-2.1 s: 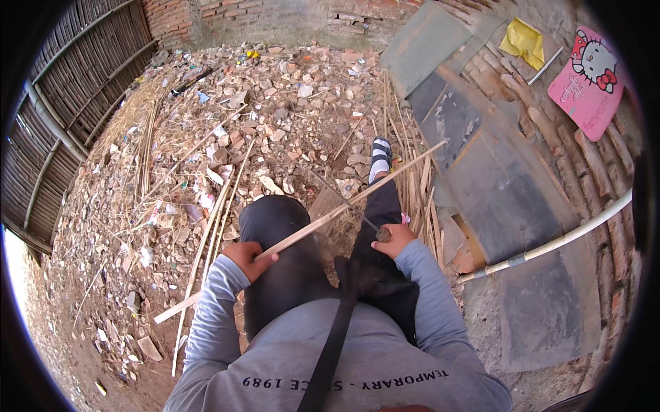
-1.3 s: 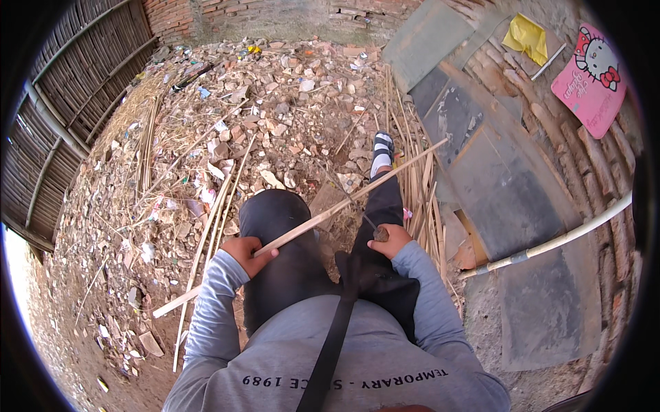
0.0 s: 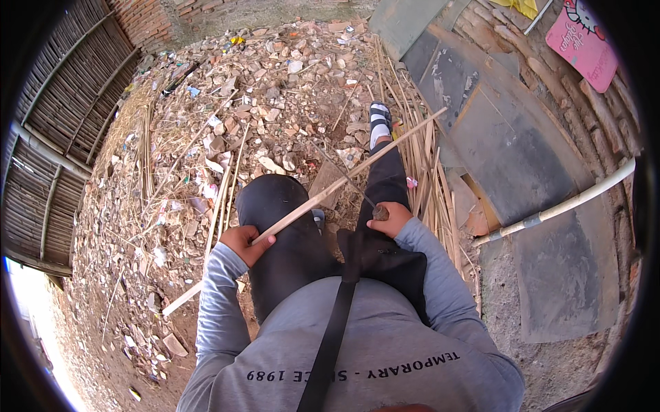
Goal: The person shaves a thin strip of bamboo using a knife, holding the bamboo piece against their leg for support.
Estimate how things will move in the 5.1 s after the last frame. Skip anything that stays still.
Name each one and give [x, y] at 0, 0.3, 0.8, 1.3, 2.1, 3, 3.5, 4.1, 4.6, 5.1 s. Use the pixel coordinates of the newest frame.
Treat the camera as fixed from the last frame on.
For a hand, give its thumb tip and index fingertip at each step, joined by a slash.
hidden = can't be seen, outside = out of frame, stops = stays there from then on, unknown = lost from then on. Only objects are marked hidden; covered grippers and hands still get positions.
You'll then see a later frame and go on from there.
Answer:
knife with dark handle: [351, 182] [353, 185] [351, 183] [347, 182] [348, 181] [349, 171] [350, 173] [359, 168] [347, 175] [354, 171]
right hand: [369, 224]/[377, 216] [368, 225]/[374, 213] [368, 225]/[375, 216] [367, 226]/[374, 214] [382, 216]/[388, 207] [377, 203]/[385, 195] [378, 208]/[386, 199] stops

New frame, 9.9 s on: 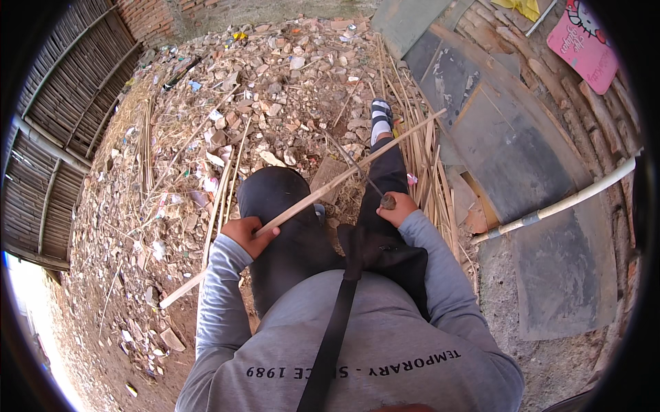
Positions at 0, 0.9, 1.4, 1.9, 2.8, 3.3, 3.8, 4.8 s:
knife with dark handle: [360, 169] [361, 159] [358, 172] [379, 156] [367, 167] [362, 162] [361, 162] [368, 170]
right hand: [377, 211]/[382, 202] [387, 193]/[396, 186] [381, 203]/[388, 195] [390, 191]/[401, 184] [382, 202]/[390, 193] [384, 203]/[391, 196] [380, 203]/[389, 195] [378, 207]/[386, 197]

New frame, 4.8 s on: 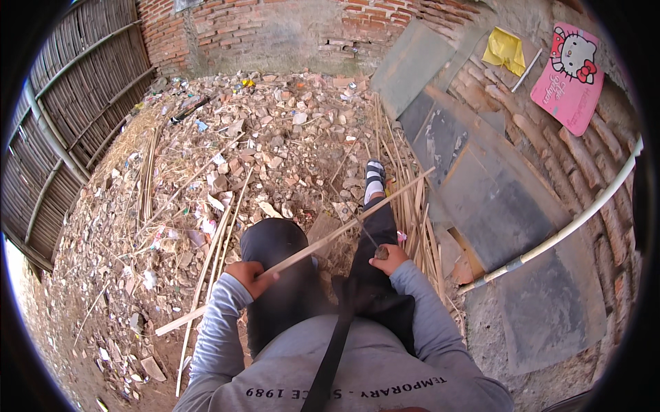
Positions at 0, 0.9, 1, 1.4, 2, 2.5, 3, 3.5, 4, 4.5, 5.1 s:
knife with dark handle: [362, 227] [361, 229] [360, 228] [359, 228] [360, 228] [360, 227] [358, 225] [355, 225] [347, 229] [352, 225] [358, 220]

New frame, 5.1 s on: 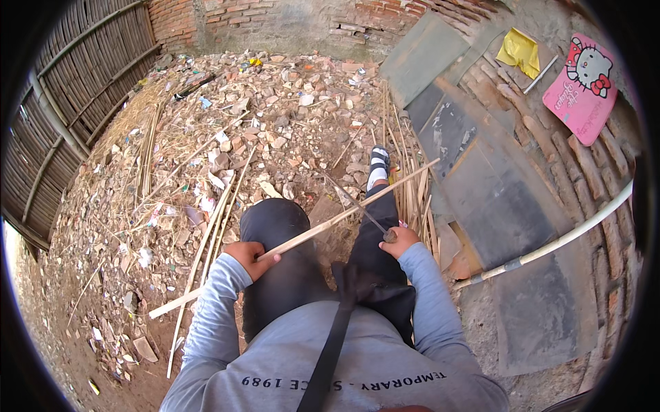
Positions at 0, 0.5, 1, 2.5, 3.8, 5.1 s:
knife with dark handle: [360, 207] [359, 207] [365, 214] [361, 214] [358, 211] [345, 207]
right hand: [380, 245]/[388, 242] [376, 247]/[385, 243] [370, 250]/[377, 244] [366, 252]/[374, 250] [365, 252]/[373, 248] [380, 238]/[383, 235]

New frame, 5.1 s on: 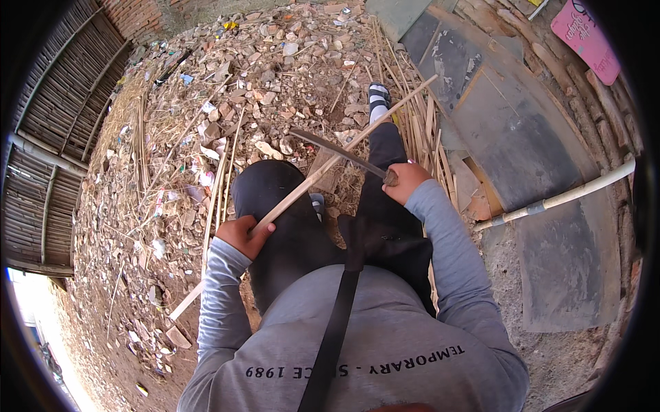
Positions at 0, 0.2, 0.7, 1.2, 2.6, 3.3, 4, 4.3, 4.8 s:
knife with dark handle: [344, 153] [347, 148] [344, 153] [360, 139] [358, 146] [357, 147] [360, 149] stops
right hand: [388, 184]/[391, 180] [385, 182]/[393, 176] [383, 185]/[390, 177] [390, 179]/[397, 172] [387, 186]/[394, 178] [384, 190]/[392, 182] [383, 193]/[390, 184] stops

